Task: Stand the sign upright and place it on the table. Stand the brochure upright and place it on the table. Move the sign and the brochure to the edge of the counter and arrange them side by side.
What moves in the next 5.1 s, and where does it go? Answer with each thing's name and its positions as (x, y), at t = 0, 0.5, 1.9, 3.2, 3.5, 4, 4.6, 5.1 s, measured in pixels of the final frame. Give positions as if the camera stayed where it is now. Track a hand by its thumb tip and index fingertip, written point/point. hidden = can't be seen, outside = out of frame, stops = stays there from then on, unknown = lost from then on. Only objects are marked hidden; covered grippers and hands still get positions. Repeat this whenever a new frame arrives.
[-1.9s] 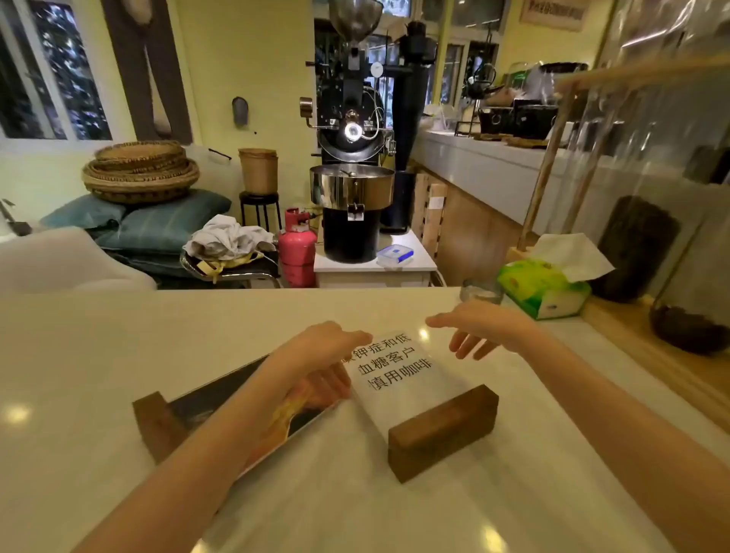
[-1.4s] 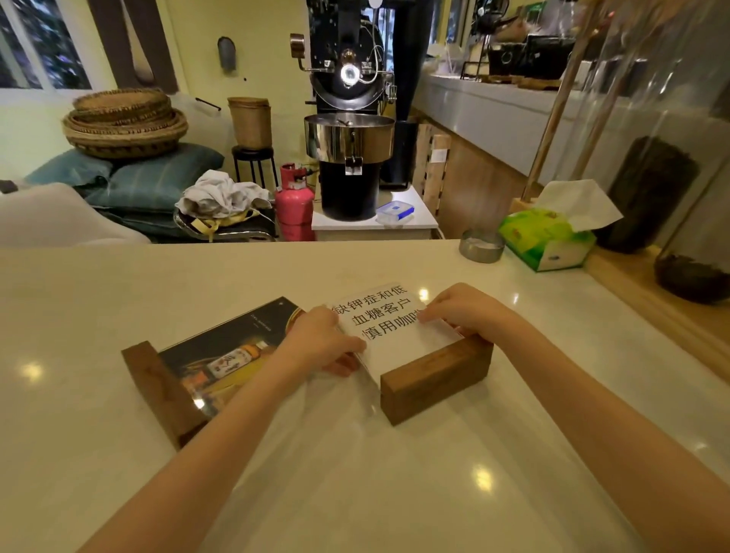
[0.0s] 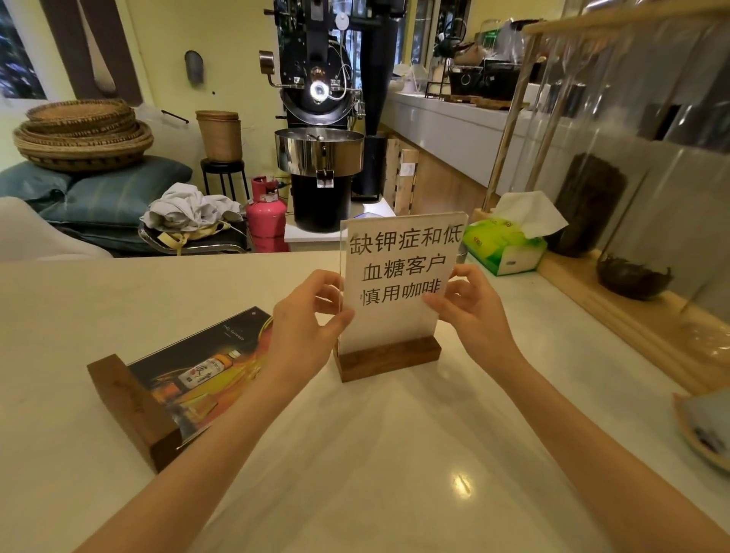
white Chinese text sign with wooden base: (398, 294) (392, 296) (379, 294) (379, 294) (379, 294) (404, 290) (431, 292) (519, 294)
black and orange brochure with wooden base: (188, 379) (188, 379) (198, 373) (210, 318) (224, 311) (228, 311) (277, 296) (392, 272)
left hand: (354, 308)/(345, 288) (347, 302)/(341, 286) (186, 346)/(189, 337) (205, 324)/(200, 300) (215, 323)/(198, 270) (232, 359)/(192, 277) (276, 340)/(231, 257) (382, 313)/(354, 234)
right hand: (423, 292)/(440, 277) (436, 279)/(465, 265) (228, 388)/(234, 384) (253, 357)/(260, 337) (350, 359)/(345, 339) (415, 326)/(410, 284) (455, 316)/(446, 287) (541, 322)/(542, 290)

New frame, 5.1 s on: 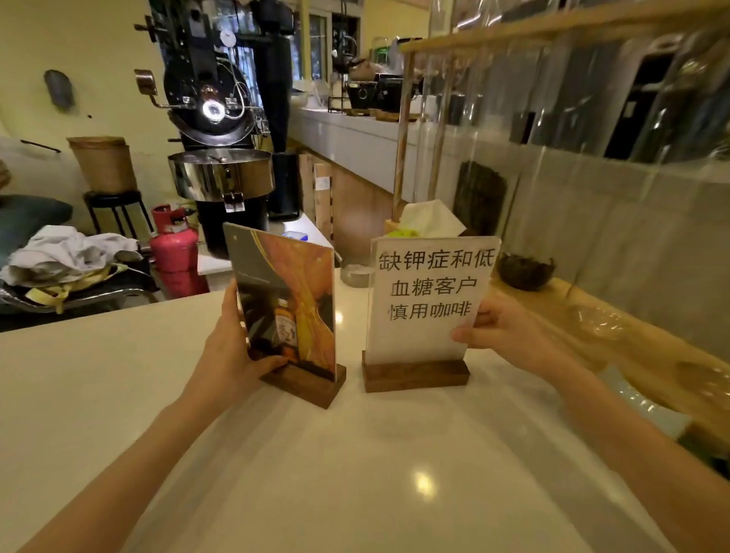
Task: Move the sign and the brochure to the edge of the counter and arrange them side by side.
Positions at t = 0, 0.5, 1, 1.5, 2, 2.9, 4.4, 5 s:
white Chinese text sign with wooden base: (425, 310) (514, 301) (539, 300) (554, 296) stops
black and orange brochure with wooden base: (289, 314) (387, 282) (442, 265) (470, 257) (473, 256) (478, 257) (487, 246) (489, 248)
left hand: (290, 357)/(243, 275) (384, 321)/(359, 251) (433, 301)/(415, 231) (458, 292)/(441, 226) (468, 297)/(450, 244) (478, 309)/(467, 296) (484, 307)/(482, 298) (504, 324)/(504, 315)
right hand: (450, 336)/(444, 305) (534, 332)/(532, 309) (561, 330)/(562, 306) (570, 327)/(577, 306) (577, 310)/(597, 282) (498, 214)/(506, 224) (529, 198)/(541, 203) (550, 225)/(552, 222)

